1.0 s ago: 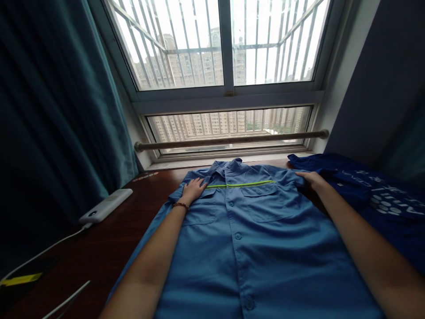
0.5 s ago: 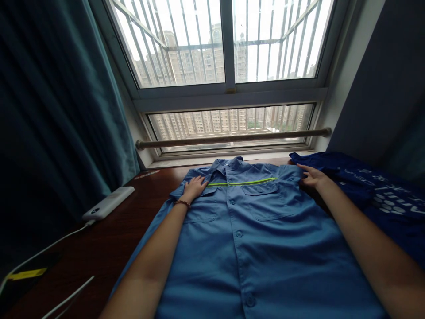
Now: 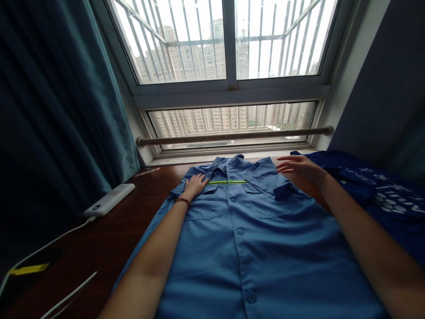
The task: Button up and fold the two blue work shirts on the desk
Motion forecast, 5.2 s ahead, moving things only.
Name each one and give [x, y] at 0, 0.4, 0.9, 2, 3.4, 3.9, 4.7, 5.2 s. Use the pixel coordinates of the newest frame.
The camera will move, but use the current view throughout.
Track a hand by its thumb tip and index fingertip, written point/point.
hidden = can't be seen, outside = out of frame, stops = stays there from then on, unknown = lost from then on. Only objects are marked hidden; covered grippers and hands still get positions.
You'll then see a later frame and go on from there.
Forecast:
light blue work shirt with neon stripe: [240, 225] [240, 225] [240, 226] [241, 227] [239, 233] [240, 231] [240, 217] [247, 253]
right hand: [285, 165]/[278, 161] [283, 190]/[286, 188] [293, 194]/[292, 189] [269, 172]/[268, 167] [267, 165]/[275, 163] [266, 161]/[270, 162] [280, 143]/[278, 138] [316, 230]/[301, 207]

